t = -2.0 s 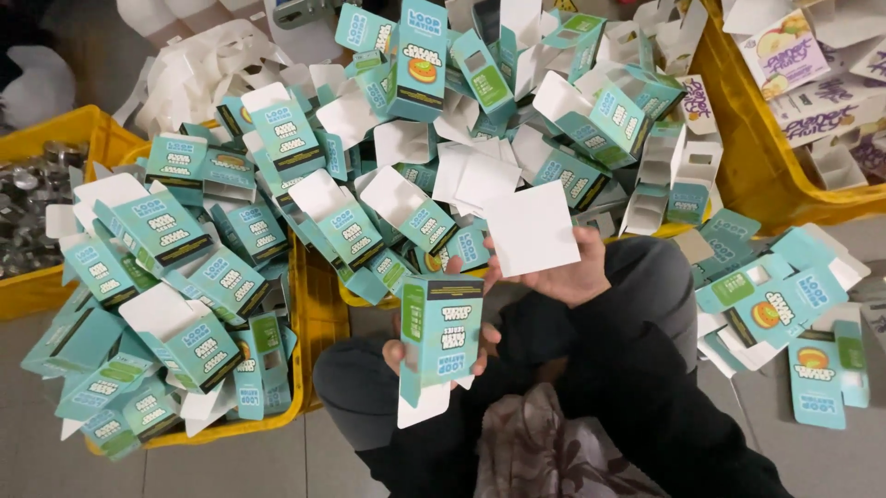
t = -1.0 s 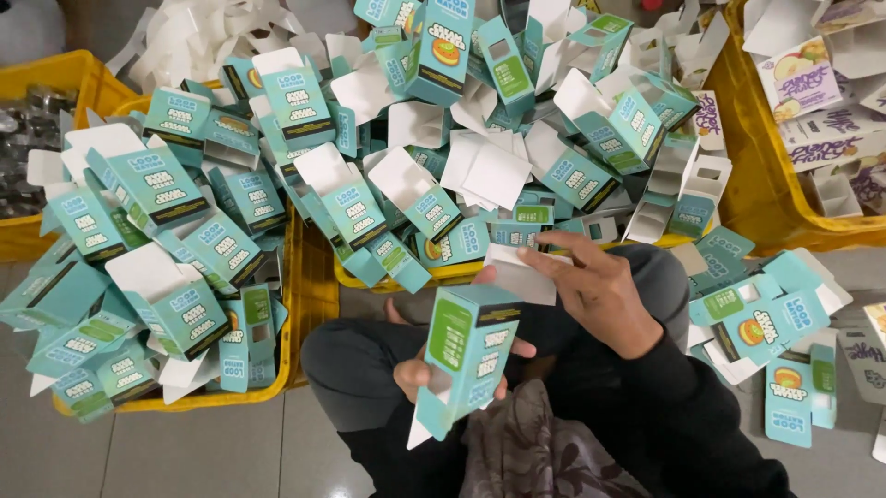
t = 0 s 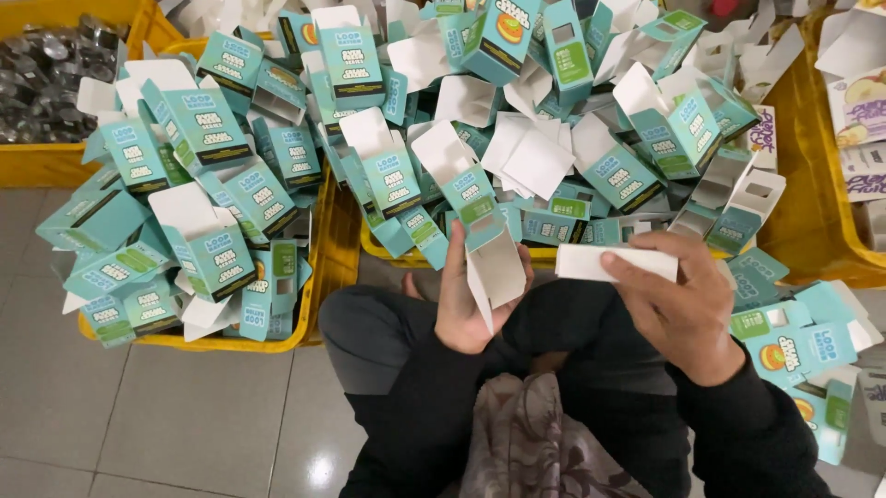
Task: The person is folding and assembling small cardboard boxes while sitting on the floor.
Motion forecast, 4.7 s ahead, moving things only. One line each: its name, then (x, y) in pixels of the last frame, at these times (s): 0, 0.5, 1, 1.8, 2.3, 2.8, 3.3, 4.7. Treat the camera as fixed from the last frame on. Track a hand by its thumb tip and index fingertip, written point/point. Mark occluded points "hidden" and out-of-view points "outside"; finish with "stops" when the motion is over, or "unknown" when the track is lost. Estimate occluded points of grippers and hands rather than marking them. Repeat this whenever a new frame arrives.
teal cardboard box: (491, 263) (494, 259) (499, 251) (505, 252) (584, 324) (564, 284) (553, 269) (382, 36)
white card insert: (613, 264) (512, 277) (512, 282) (512, 288) hidden hidden hidden hidden
left hand: (454, 220)/(507, 241) (462, 226)/(509, 241) (471, 230)/(514, 239) (475, 245)/(516, 247) (582, 394)/(543, 321) (546, 329)/(545, 296) (583, 305)/(548, 256) (473, 182)/(435, 140)
right hand: (612, 270)/(603, 257) (523, 315)/(499, 302) (543, 261)/(529, 302) (549, 337)/(528, 293) (601, 360)/(603, 344) (601, 333)/(598, 318) (616, 333)/(612, 321) (751, 333)/(776, 316)

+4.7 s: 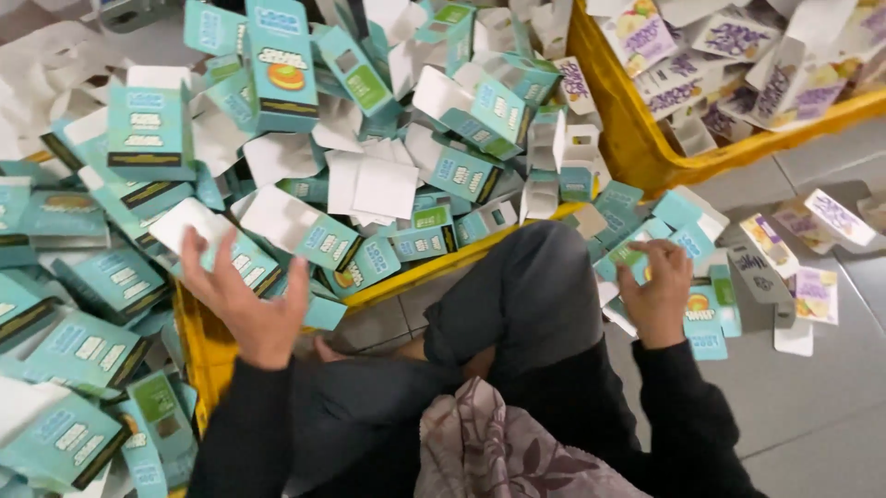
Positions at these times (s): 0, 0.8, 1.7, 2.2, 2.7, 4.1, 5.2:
teal cardboard box: (651, 252) (656, 268) (463, 285) (413, 278) (433, 260) (417, 312) (408, 325)
left hand: (302, 247)/(235, 225) (457, 339)/(443, 326) (439, 324)/(457, 288) (392, 272)/(402, 267) (411, 336)/(358, 271) (451, 338)/(358, 280) (440, 350)/(352, 292)
right hand: (620, 267)/(630, 246) (672, 285)/(684, 286) (491, 261)/(488, 259) (449, 294)/(433, 256) (439, 301)/(443, 251) (418, 272)/(419, 269) (407, 299)/(391, 287)

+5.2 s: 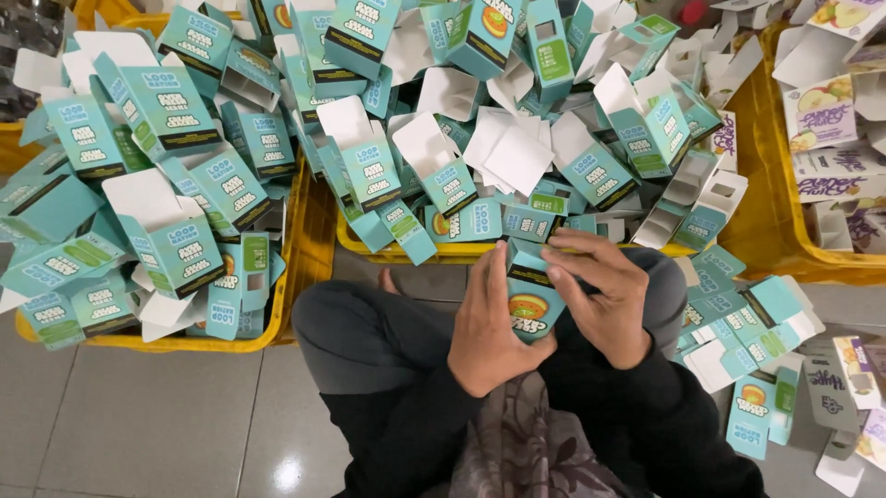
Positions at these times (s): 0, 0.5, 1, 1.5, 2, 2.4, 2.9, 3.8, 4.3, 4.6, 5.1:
teal cardboard box: (533, 290) (506, 326) (470, 315) (458, 312) (456, 262) (451, 217) (439, 216) (468, 234) (471, 227) (469, 250) (509, 319)
white card insert: (518, 159) (518, 159) (521, 156) (570, 191) (642, 287) (633, 281) (634, 282) hidden hidden hidden hidden
left hand: (549, 326)/(501, 238) (521, 355)/(486, 272) (466, 323)/(469, 279) (445, 317)/(480, 293) (428, 237)/(478, 233) (413, 193)/(462, 198) (416, 223)/(452, 211) (437, 214)/(461, 236) (430, 211)/(453, 237) (427, 234)/(465, 243) (511, 348)/(496, 310)
right hand: (550, 265)/(544, 247) (510, 319)/(492, 283) (516, 178)/(553, 198) (594, 167)/(587, 154) (667, 288)/(667, 283) (647, 303)/(657, 284) (650, 311)/(657, 285) (499, 287)/(462, 269) (471, 243)/(473, 266) (471, 314)/(462, 254) (512, 353)/(508, 315)

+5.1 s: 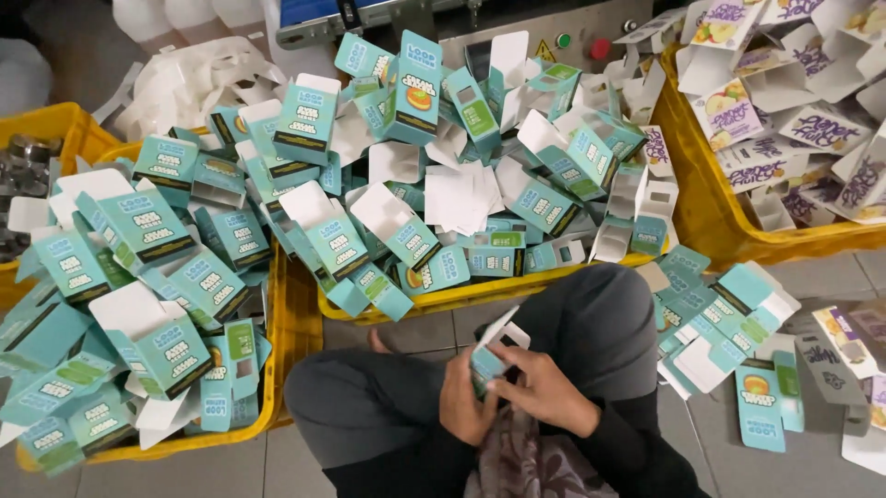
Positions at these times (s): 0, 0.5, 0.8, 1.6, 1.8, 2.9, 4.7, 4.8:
teal cardboard box: (494, 354) (510, 296) (738, 36) (464, 72) (456, 71) (464, 101) stops
teal cardboard box: hidden hidden hidden hidden hidden (749, 327) (631, 317) (506, 317)
left hand: (498, 382)/(477, 347) (473, 363)/(482, 356) (504, 384)/(510, 388) (517, 377)/(523, 383) (518, 378)/(523, 384) (507, 365)/(518, 382) (479, 399)/(501, 326) (463, 388)/(505, 334)
right hand: (497, 386)/(488, 350) (540, 334)/(527, 294) (755, 69)/(787, 13) (479, 83)/(508, 68) (475, 112)/(496, 70) (674, 338)/(726, 319) (720, 294)/(715, 304) (568, 267)/(566, 259)

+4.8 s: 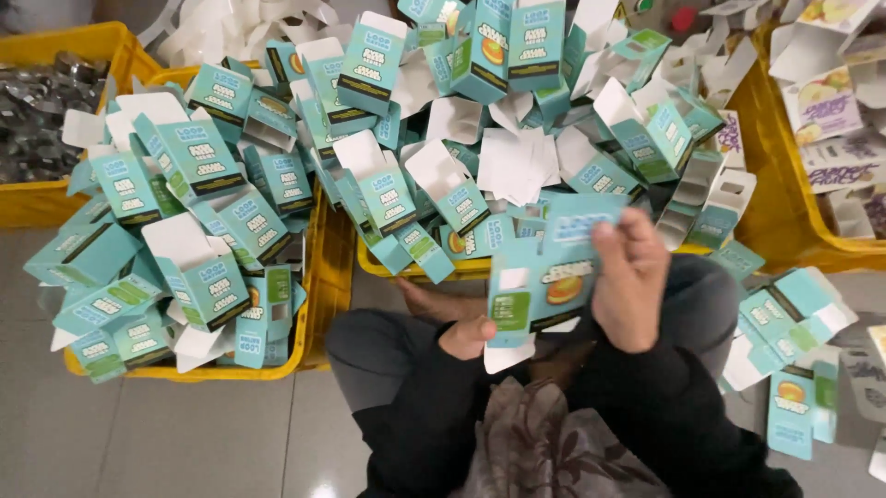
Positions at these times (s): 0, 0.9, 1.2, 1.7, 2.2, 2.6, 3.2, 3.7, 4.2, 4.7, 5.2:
teal cardboard box: (548, 277) (497, 249) (533, 224) (528, 275) (516, 258) (520, 257) (508, 261) (499, 349) (483, 359) (473, 355) (466, 353)
white card insert: (514, 166) (514, 166) (514, 166) (514, 166) (514, 166) (514, 166) (514, 166) (514, 166) (516, 164) (520, 176) (519, 191)
left hand: (496, 343)/(543, 295) (476, 238)/(479, 209) (465, 229)/(492, 203) (545, 287)/(519, 234) (535, 271)/(475, 217) (544, 295)/(486, 218) (537, 298)/(468, 227) (523, 372)/(475, 312) (494, 367)/(459, 329) (464, 351)/(456, 330) (456, 350)/(461, 329)
right hand: (617, 233)/(616, 225) (554, 231)/(552, 180) (543, 254)/(546, 200) (541, 268)/(541, 254) (528, 242)/(538, 219) (536, 225)/(524, 218) (532, 234)/(515, 225) (505, 336)/(492, 316) (510, 182)/(541, 159) (518, 196)/(557, 145) (538, 208)/(552, 155)

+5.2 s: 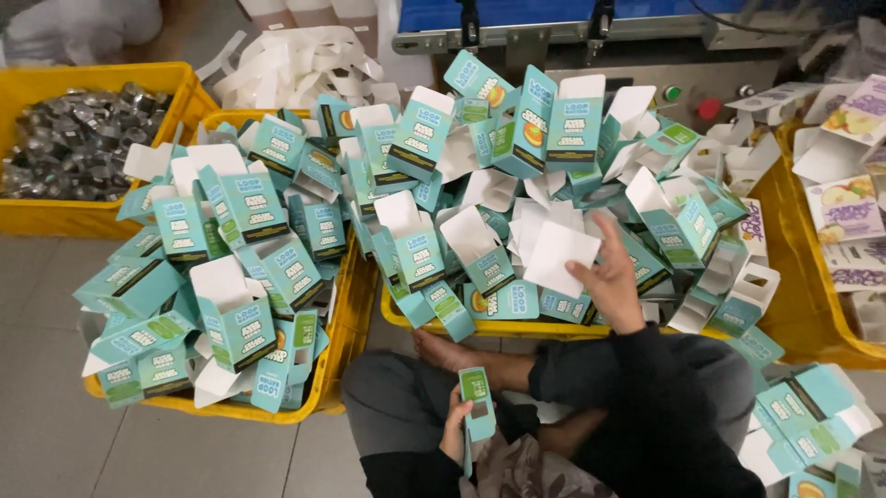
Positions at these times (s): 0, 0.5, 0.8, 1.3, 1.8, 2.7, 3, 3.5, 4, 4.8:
teal cardboard box: (476, 407) (479, 404) (476, 403) (486, 323) (516, 307) (535, 304) (530, 299) (522, 294) (513, 306) (522, 406)
white card insert: (562, 257) (579, 331) (578, 317) (575, 312) (628, 300) hidden hidden (546, 299) hidden hidden
left hand: (466, 402)/(471, 381) (468, 400)/(475, 377) (466, 397)/(477, 380) (462, 287)/(506, 303) (497, 267)/(529, 283) (503, 267)/(529, 265) (509, 258)/(536, 257) (497, 251)/(527, 251) (481, 273)/(506, 267) (476, 377)/(493, 366)
right hand: (570, 272)/(588, 224) (593, 348)/(588, 337) (587, 337)/(590, 335) (582, 325)/(584, 313) (610, 312)/(612, 294) (580, 323)/(568, 321) (577, 321)/(552, 323) (578, 332)/(521, 311) (531, 363)/(520, 312) (511, 430)/(505, 407)

